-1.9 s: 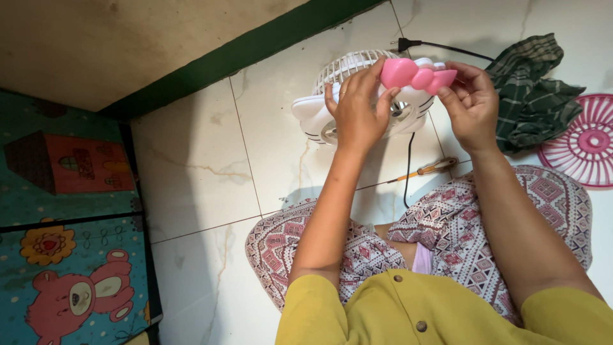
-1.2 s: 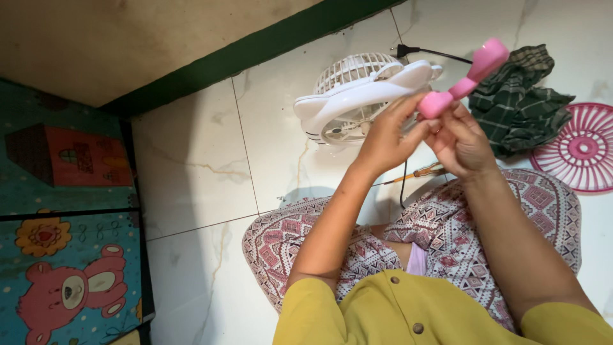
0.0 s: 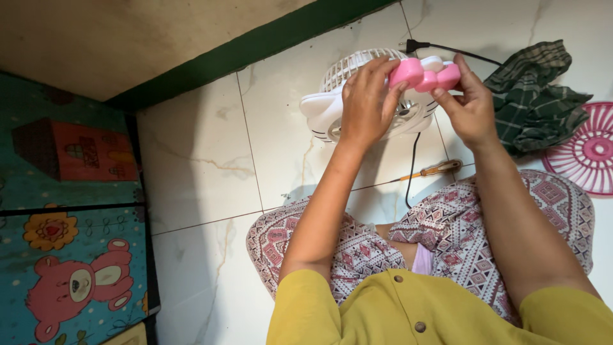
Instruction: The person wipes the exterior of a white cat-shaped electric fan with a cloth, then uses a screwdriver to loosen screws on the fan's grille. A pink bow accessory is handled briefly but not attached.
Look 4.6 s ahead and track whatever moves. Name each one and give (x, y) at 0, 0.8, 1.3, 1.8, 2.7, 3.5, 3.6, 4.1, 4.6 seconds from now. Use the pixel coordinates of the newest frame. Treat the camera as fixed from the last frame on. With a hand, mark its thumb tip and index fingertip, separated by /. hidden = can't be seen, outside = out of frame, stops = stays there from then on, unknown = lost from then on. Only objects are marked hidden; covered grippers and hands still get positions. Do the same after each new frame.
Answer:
white cat-shaped electric fan: (369, 96) (362, 102) (352, 110) (355, 109) (358, 111) (361, 99) (362, 99) (365, 98) (370, 89)
pink plastic bow: (425, 77) (405, 102) (383, 120) (392, 117) (441, 95) (410, 143) (410, 143) (408, 141) (414, 145)
left hand: (404, 85)/(395, 61) (374, 98)/(382, 73) (352, 132)/(348, 82) (338, 107)/(343, 75) (345, 108)/(344, 82) (350, 105)/(341, 82) (345, 107)/(325, 84) (336, 132)/(347, 134) (343, 121)/(333, 117)
right hand: (435, 90)/(455, 56) (416, 125)/(433, 100) (389, 145)/(412, 125) (396, 142)/(418, 116) (444, 117)/(456, 97) (392, 127)/(419, 106) (393, 126)/(421, 105) (394, 125)/(423, 112) (401, 134)/(426, 109)

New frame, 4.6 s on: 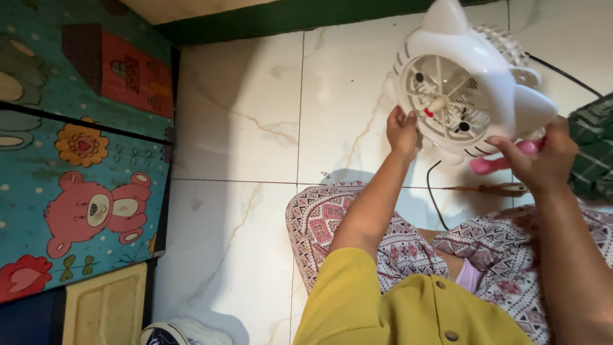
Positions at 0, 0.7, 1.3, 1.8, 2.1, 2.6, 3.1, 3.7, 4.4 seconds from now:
white cat-shaped electric fan: (465, 88) (451, 106) (456, 107) (449, 112) (454, 112) (450, 97) (448, 101) (443, 105) (452, 105)
pink plastic bow: (506, 158) (509, 186) (514, 149) (491, 149) (490, 140) (461, 117) (460, 112) (520, 160) (497, 149)
left hand: (412, 115)/(400, 109) (403, 124)/(393, 120) (410, 127)/(398, 124) (416, 132)/(418, 139) (425, 127)/(407, 132) (470, 161)/(438, 117) (496, 157)/(434, 120) (406, 133)/(397, 87) (417, 119)/(415, 75)
right hand: (495, 143)/(534, 124) (494, 165)/(506, 145) (474, 110)/(494, 76) (459, 117)/(471, 79) (461, 118)/(482, 81) (439, 99)/(478, 71) (440, 100)/(483, 70) (544, 138)/(543, 149) (398, 207)/(389, 195)

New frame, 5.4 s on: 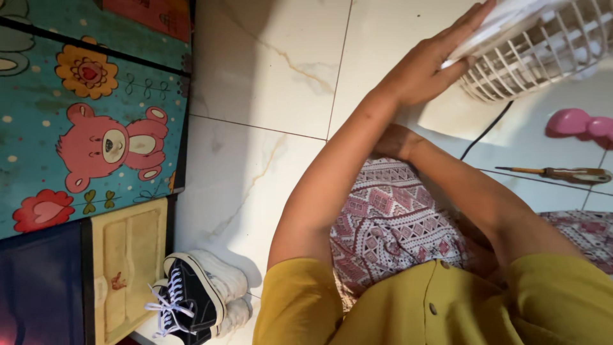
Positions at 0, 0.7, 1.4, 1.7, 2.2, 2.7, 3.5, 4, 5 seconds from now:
white cat-shaped electric fan: (527, 46) (570, 55) (553, 63) (534, 36) outside (511, 22) (502, 28) (511, 41) (518, 39)
orange screwdriver: (559, 173) (559, 173) (559, 173) (559, 173) (579, 170) (581, 166) (567, 164) (571, 170) (571, 170)
left hand: (470, 62)/(484, 7) (477, 83)/(501, 21) (468, 69)/(464, 40) (451, 41)/(446, 18) (418, 6)/outside (421, 8)/outside (418, 17)/(416, 3) (431, 22)/outside (434, 23)/outside
right hand: (367, 153)/(359, 139) (471, 153)/(455, 137) (552, 158)/(550, 148) (535, 156)/(538, 149) (608, 180)/(604, 162) (599, 171)/(599, 166) (569, 172)/(576, 163) (535, 143)/(543, 132) (500, 143)/(503, 148)

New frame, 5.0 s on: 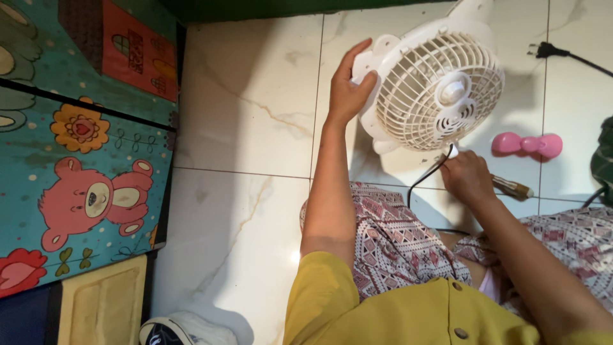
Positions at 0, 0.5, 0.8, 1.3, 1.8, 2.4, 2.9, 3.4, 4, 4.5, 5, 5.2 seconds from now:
white cat-shaped electric fan: (433, 84) (426, 80) (424, 77) (425, 82) (429, 83) (445, 86) (448, 90) (455, 98) (448, 91) stops
pink plastic bow: (528, 145) (528, 145) (528, 145) (528, 145) (528, 145) (528, 145) (539, 153) (561, 158) stops
orange screwdriver: (500, 183) (500, 183) (500, 183) (500, 183) (500, 183) (500, 183) (500, 183) (546, 202) outside (468, 134) (459, 139) (461, 138)
left hand: (373, 75)/(369, 46) (375, 71)/(375, 46) (373, 71)/(374, 43) (377, 74)/(382, 49) (389, 58)/(385, 52) (402, 72)/(395, 64) (394, 74)/(388, 64) (400, 90)/(381, 64) (397, 86)/(383, 53) (396, 88)/(388, 55) stops
right hand: (443, 167)/(446, 171) (427, 57)/(431, 53) (393, 44)/(391, 45) (392, 48)/(401, 26) (400, 52)/(402, 40) (416, 64)/(422, 50) (539, 158)/(541, 151) (521, 205)/(530, 187) (585, 132)/(597, 116) (465, 106)/(470, 102) stops

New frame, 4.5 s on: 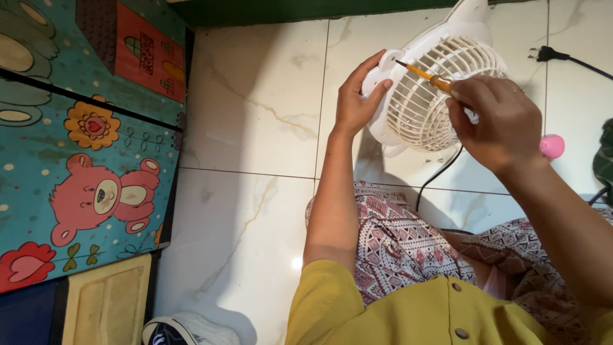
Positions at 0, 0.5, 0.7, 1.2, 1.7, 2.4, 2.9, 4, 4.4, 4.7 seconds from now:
orange screwdriver: (439, 83) (435, 88) (436, 88) (437, 89) (436, 89) (451, 82) (455, 82) (439, 97) (438, 103) (441, 95)
left hand: (391, 83)/(383, 52) (391, 83)/(384, 53) (392, 83)/(386, 53) (393, 84)/(387, 54) (395, 84)/(389, 54) (397, 85)/(393, 55) (395, 83)/(391, 53) (404, 78)/(410, 64) (404, 78)/(412, 65) (402, 81)/(415, 61)
right hand: (455, 97)/(459, 93) (451, 99)/(458, 97) (451, 99)/(458, 97) (449, 103)/(457, 97) (449, 92)/(471, 86) (469, 86)/(483, 87) (463, 101)/(475, 80) (441, 124)/(458, 112) (456, 104)/(456, 111) (447, 122)/(454, 107)

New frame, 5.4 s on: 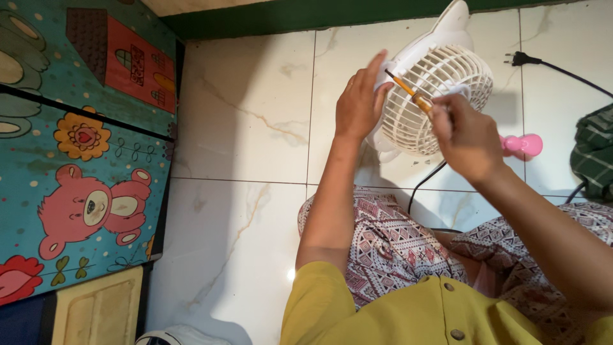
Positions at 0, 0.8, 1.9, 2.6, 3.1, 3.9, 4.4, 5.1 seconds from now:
orange screwdriver: (420, 101) (429, 102) (434, 102) (467, 135) (495, 154) (470, 175) (414, 168) (414, 178)
left hand: (391, 85)/(384, 53) (395, 86)/(391, 64) (398, 89)/(394, 65) (393, 102)/(373, 67) (387, 98)/(379, 79) (369, 87)/(361, 73) (377, 88)/(370, 72) (382, 89)/(377, 73)
right hand: (434, 108)/(440, 102) (451, 98)/(447, 102) (439, 116)/(449, 106) (480, 125)/(456, 134) (492, 165)/(492, 163) (456, 170)/(470, 172) (419, 171)/(422, 169) (422, 176)/(422, 172)

